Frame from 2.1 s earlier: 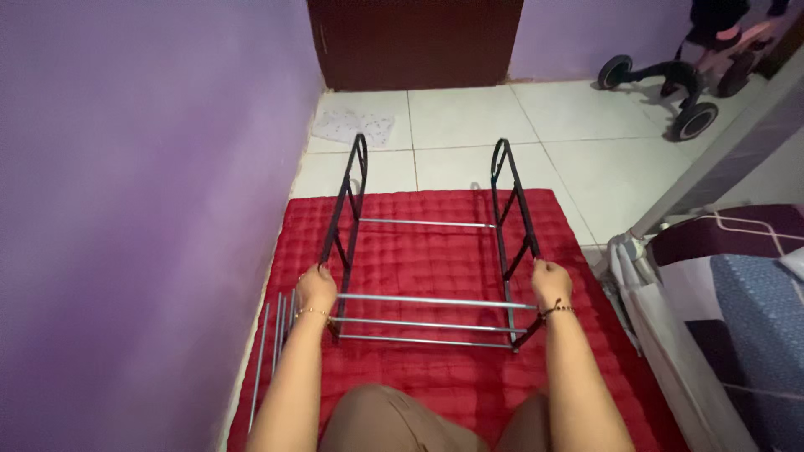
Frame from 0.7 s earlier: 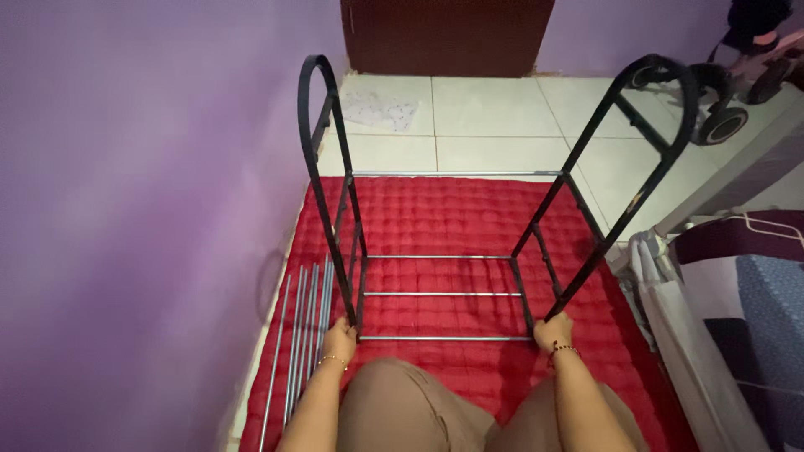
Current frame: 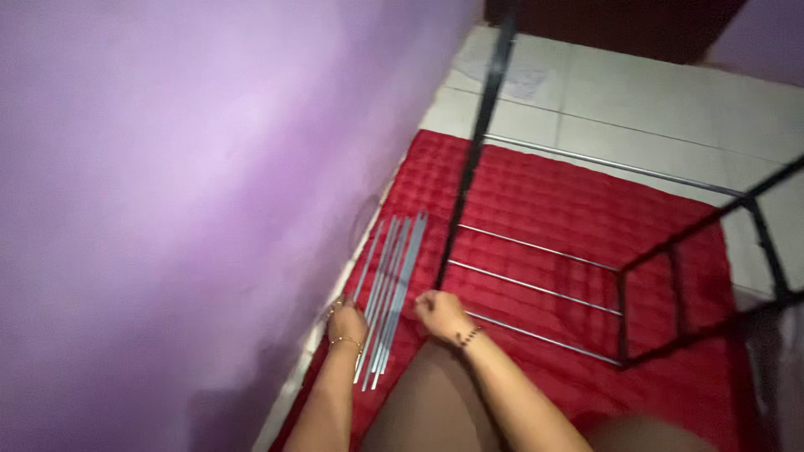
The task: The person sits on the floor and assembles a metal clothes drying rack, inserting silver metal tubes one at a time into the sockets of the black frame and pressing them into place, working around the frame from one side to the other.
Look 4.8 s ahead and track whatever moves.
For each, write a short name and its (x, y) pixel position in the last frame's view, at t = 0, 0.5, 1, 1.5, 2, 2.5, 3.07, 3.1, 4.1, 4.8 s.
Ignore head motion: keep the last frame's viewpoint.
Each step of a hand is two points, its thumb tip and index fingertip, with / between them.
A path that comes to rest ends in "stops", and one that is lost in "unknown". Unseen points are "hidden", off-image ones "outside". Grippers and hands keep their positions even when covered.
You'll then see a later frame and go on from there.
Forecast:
black metal rack frame with silver crossbars: (584, 232) (584, 232) (584, 232) (584, 232) (584, 232) (584, 232) (584, 232) (584, 232) (562, 233) (562, 230)
silver metal tube: hidden hidden hidden (364, 231) (450, 315) (604, 327) (567, 247) (568, 247) (566, 238) (560, 226)
left hand: (353, 310)/(352, 299) (356, 329)/(345, 315) (361, 329)/(346, 307) (370, 263)/(330, 236) (440, 300)/(444, 298) (511, 286)/(495, 272) (456, 217)/(441, 192) (454, 216)/(439, 191) (449, 212)/(448, 199) (448, 209)/(447, 195)
right hand: (420, 305)/(420, 302) (396, 315)/(405, 316) (403, 321)/(398, 311) (383, 298)/(388, 293) (513, 346)/(509, 321) (562, 314)/(555, 289) (527, 230)/(520, 212) (526, 228)/(519, 212) (530, 226)/(523, 214) (527, 213)/(519, 211)

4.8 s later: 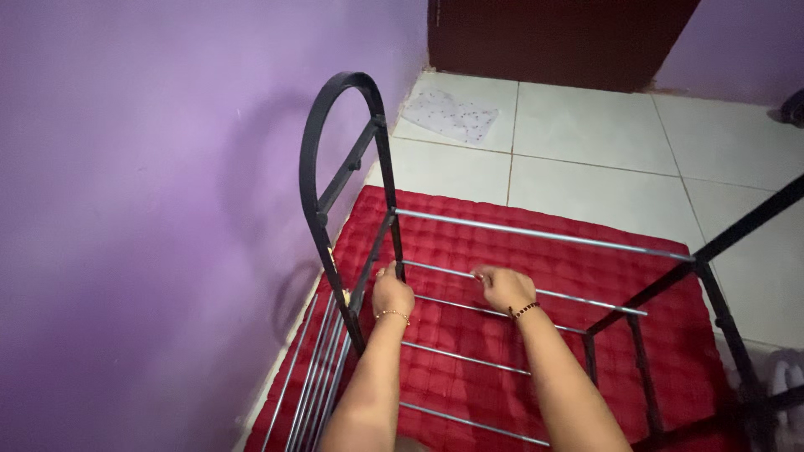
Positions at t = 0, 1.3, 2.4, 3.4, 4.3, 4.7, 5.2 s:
black metal rack frame with silver crossbars: (518, 299) (517, 296) (503, 307) (493, 308) stops
silver metal tube: (519, 288) (516, 283) (518, 291) (505, 289) (499, 288) stops
left hand: (397, 278)/(395, 261) (396, 280)/(396, 267) (526, 319)/(522, 276) (612, 318)/(612, 316) (603, 313)/(601, 313) (605, 313)/(600, 316) (604, 320)/(604, 314)
right hand: (482, 276)/(474, 273) (469, 273)/(467, 277) outside (619, 343)/(617, 319) stops

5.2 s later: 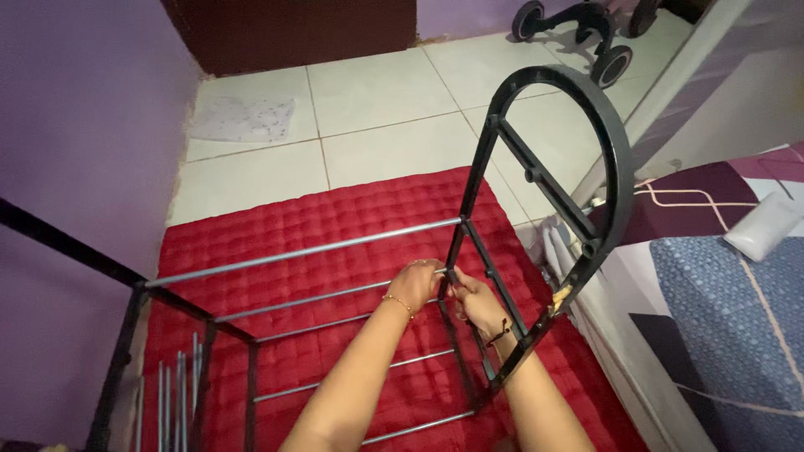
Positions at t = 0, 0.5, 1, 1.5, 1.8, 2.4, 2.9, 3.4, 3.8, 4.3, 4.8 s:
black metal rack frame with silver crossbars: (327, 320) (327, 319) (333, 345) stops
silver metal tube: (333, 295) (332, 295) (328, 318) stops
silver metal tube: (139, 424) (139, 424) (139, 424) (139, 424) (139, 424) outside outside outside (298, 335) (337, 356) (377, 330)
left hand: (439, 275)/(439, 268) (426, 272)/(425, 270) (408, 326)/(410, 297) outside outside outside outside outside outside (222, 429)/(192, 404) (234, 427)/(207, 394)
right hand: (458, 290)/(449, 268) (454, 289)/(449, 265) (584, 269)/(580, 267) outside outside outside outside outside (213, 427)/(204, 394) (263, 383)/(248, 366) (278, 378)/(267, 365)

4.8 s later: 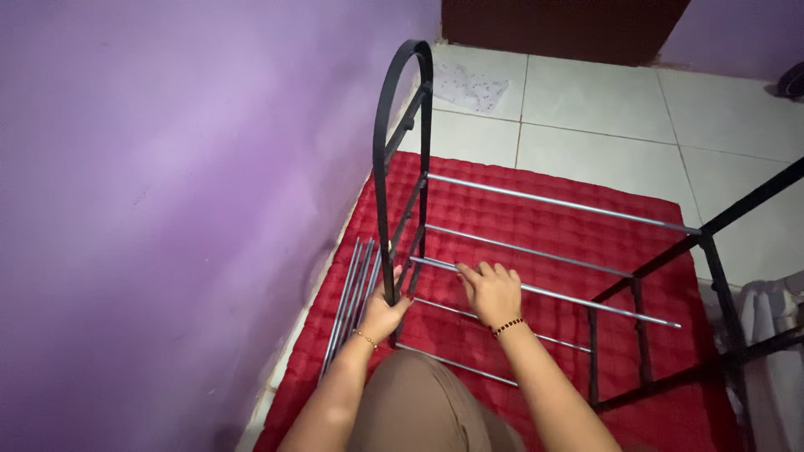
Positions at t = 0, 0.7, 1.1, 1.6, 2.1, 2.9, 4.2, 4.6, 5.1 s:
silver metal tube: (538, 290) (537, 297) (531, 305) (531, 300) (529, 294) (528, 291) (528, 295) (514, 287) (511, 288)
left hand: (409, 299)/(400, 268) (411, 308)/(402, 263) (412, 309)/(402, 262) (413, 309)/(403, 263) (414, 310)/(402, 265) (413, 311)/(402, 265) (599, 348)/(617, 318) (625, 327)/(628, 313) (620, 316)/(620, 314)
right hand: (464, 279)/(460, 266) (468, 287)/(463, 275) (465, 289)/(464, 280) (465, 282)/(463, 277) (461, 277)/(463, 274) (459, 278)/(457, 274) outside (639, 328)/(639, 317) (629, 335)/(628, 317)

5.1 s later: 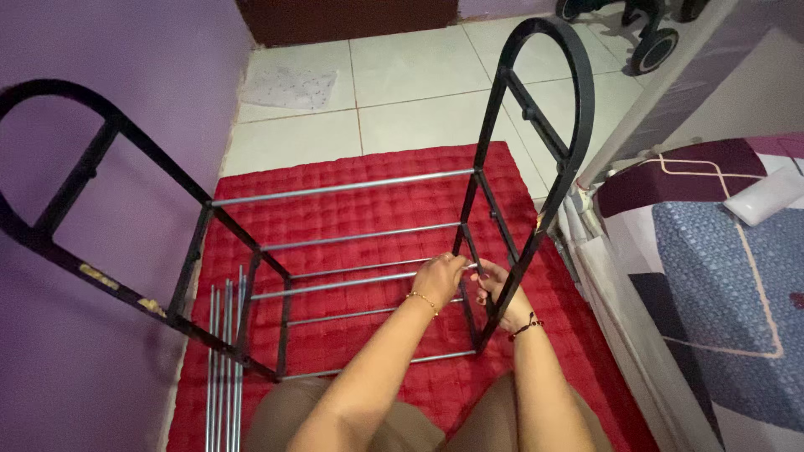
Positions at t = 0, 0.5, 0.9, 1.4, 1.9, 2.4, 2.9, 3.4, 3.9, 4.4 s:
silver metal tube: (364, 281) (364, 281) (364, 283) (359, 284) (360, 280) (334, 309) stops
silver metal tube: hidden hidden hidden hidden hidden hidden (213, 401) (213, 401) (216, 396) (181, 392)
left hand: (462, 268)/(462, 265) (460, 270)/(462, 268) (461, 267)/(458, 267) (463, 266)/(462, 270) (452, 284)/(456, 258) (317, 383)/(313, 330) (203, 442)/(207, 430) (225, 442)/(220, 428) (220, 442)/(229, 437) outside/(201, 449)
right hand: (479, 279)/(476, 263) (482, 279)/(478, 263) (481, 281)/(476, 262) (476, 280)/(470, 262) (485, 274)/(484, 257) (473, 319)/(475, 285) (191, 426)/(181, 414) (247, 408)/(254, 398) (241, 419)/(246, 411) (208, 411)/(213, 387)

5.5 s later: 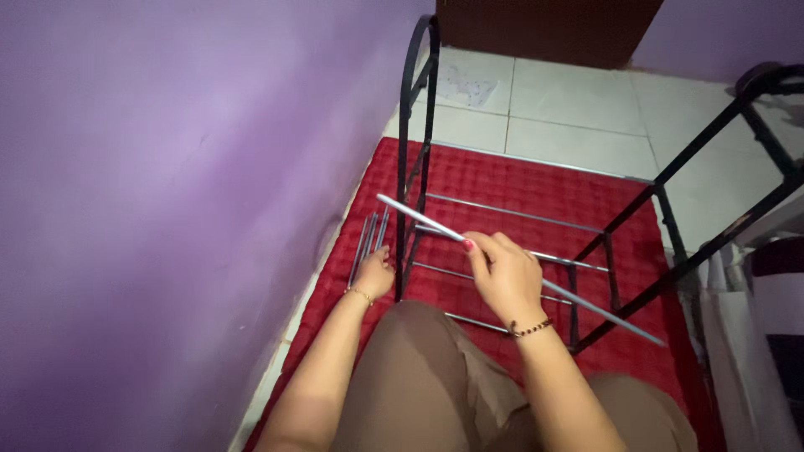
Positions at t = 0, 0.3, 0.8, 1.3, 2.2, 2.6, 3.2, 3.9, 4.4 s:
silver metal tube: (509, 262) (557, 282) (536, 284) (534, 277) (523, 286) (515, 293) (517, 283) stops
left hand: (387, 264)/(387, 245) (409, 256)/(401, 241) (410, 254)/(399, 265) (408, 249)/(395, 262) (405, 251)/(396, 265) (403, 251)/(397, 263) (402, 255)/(399, 249) (399, 270)/(405, 257) (515, 305)/(519, 285)
right hand: (471, 248)/(469, 243) (487, 269)/(484, 261) (470, 277)/(466, 269) (467, 271)/(464, 265) (464, 276)/(462, 276) (459, 274)/(458, 285) (464, 277)/(460, 267) (461, 276)/(461, 274) (539, 275)/(547, 281)

